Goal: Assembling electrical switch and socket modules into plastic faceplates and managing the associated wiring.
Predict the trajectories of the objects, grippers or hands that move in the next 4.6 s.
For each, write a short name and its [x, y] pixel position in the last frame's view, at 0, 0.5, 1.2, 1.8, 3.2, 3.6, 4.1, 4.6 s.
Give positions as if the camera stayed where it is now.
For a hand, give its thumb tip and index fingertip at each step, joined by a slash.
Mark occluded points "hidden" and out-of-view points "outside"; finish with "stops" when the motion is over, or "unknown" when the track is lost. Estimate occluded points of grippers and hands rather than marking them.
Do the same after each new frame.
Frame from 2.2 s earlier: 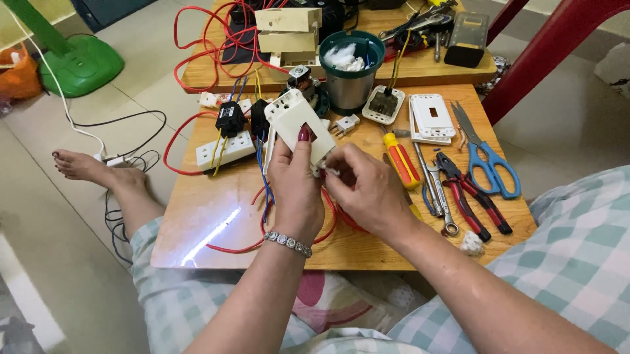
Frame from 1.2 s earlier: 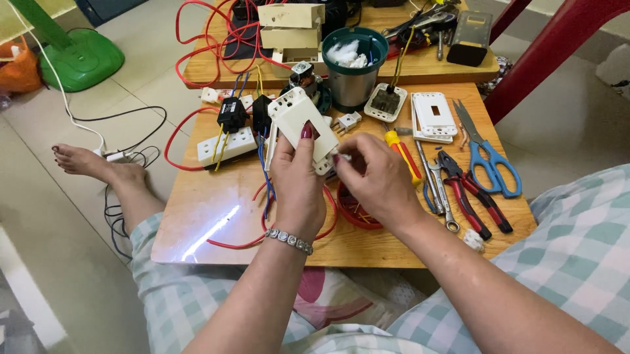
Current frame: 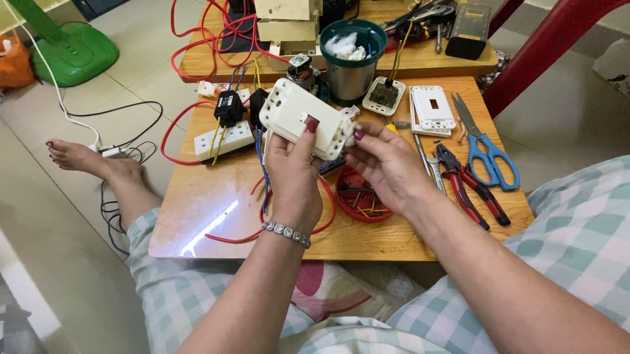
white plastic switch faceplate: [307, 120] [309, 130] [308, 134] [301, 132] [347, 120] [328, 114] [354, 129] [358, 130]
small white cotton wad: [352, 131] [351, 129] [346, 132] [335, 150] [376, 104] [355, 128] [387, 108] [392, 102]
left hand: [313, 123]/[300, 114] [317, 131]/[306, 129] [317, 132]/[307, 130] [310, 133]/[298, 130] [340, 137]/[337, 137] [326, 132]/[330, 139] [351, 145]/[349, 148] [350, 146]/[350, 149]
right hand: [358, 133]/[357, 124] [359, 129]/[362, 120] [349, 133]/[357, 136] [338, 151]/[345, 152] [375, 112]/[379, 110] [349, 138]/[352, 136] [382, 117]/[391, 110] [388, 111]/[400, 106]

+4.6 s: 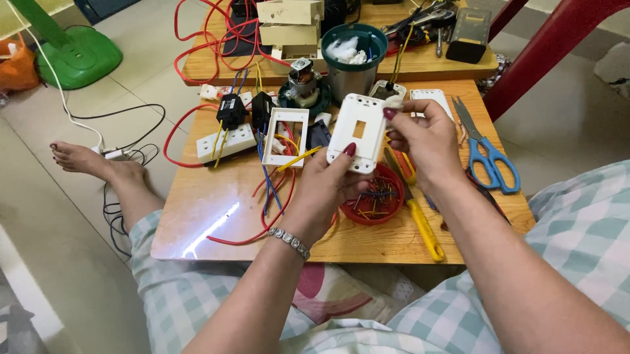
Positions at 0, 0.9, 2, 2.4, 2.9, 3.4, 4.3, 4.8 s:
white plastic switch faceplate: [359, 131] [360, 137] [352, 136] [328, 121] [325, 109] [325, 106] [323, 103] [317, 101]
small white cotton wad: [393, 103] [390, 104] [355, 135] [340, 148] [342, 144] [344, 139] [342, 134] [338, 135]
left hand: [352, 147]/[351, 150] [352, 151]/[353, 154] [340, 144]/[344, 150] [326, 139]/[331, 144] [326, 132]/[333, 134] [318, 133]/[335, 128] [318, 131]/[334, 124] [313, 130]/[328, 123]
right hand: [389, 112]/[401, 108] [393, 108]/[396, 106] [369, 126]/[371, 118] [347, 151]/[344, 145] [355, 144]/[354, 137] [353, 139]/[355, 135] [354, 140]/[350, 136] [351, 140]/[346, 134]

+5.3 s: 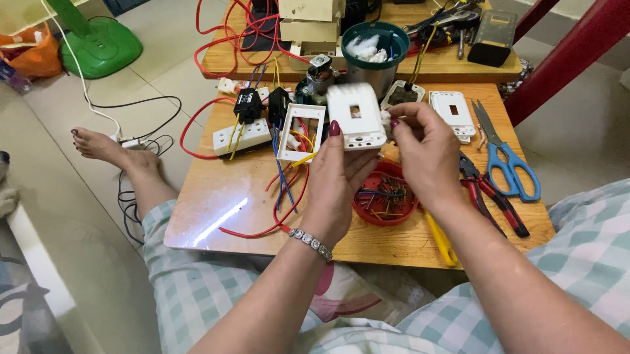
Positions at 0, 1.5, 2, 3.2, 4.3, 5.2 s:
white plastic switch faceplate: [355, 115] [385, 129] [383, 139] [329, 119] [332, 114] [329, 114]
small white cotton wad: [386, 117] [409, 98] [408, 103] [364, 140] [358, 148] [357, 144]
left hand: [334, 129]/[354, 126] [375, 146]/[356, 121] [373, 152]/[355, 130] [348, 132]/[324, 129] [341, 129]/[341, 118] [340, 128]/[340, 118]
right hand: [400, 123]/[390, 113] [414, 101]/[418, 93] [412, 105]/[416, 100] [370, 146]/[374, 136] [366, 150]/[364, 146] [371, 151]/[364, 137]

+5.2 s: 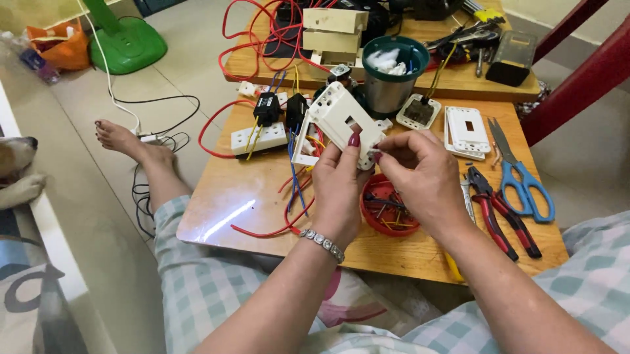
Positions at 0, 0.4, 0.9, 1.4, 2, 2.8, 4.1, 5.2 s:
white plastic switch faceplate: [346, 122] [348, 120] [349, 119] [349, 118] [356, 118] [349, 118] [373, 137] [393, 165]
small white cotton wad: [373, 153] [372, 154] [371, 155] [377, 149] [383, 149] [372, 158] [387, 141] [391, 130]
left hand: [357, 137]/[357, 127] [357, 138]/[357, 128] [358, 138]/[358, 127] [359, 136]/[360, 124] [362, 139]/[366, 132] [356, 136]/[357, 125] [365, 141]/[379, 145] [401, 181]/[390, 148]
right hand: [387, 160]/[380, 146] [381, 162]/[377, 149] [378, 161]/[377, 153] [386, 157]/[381, 143] [393, 151]/[390, 146] [380, 158]/[377, 153] [397, 144]/[395, 138] [399, 143]/[398, 132]

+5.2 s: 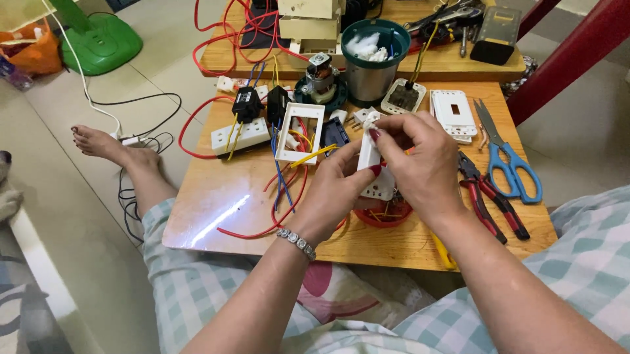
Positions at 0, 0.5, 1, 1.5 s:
small white cotton wad: [370, 121] [384, 120] [377, 121] [399, 108]
right hand: [379, 134]/[377, 123] [400, 124]/[397, 119] [393, 125]/[389, 120] [408, 114]/[409, 115]

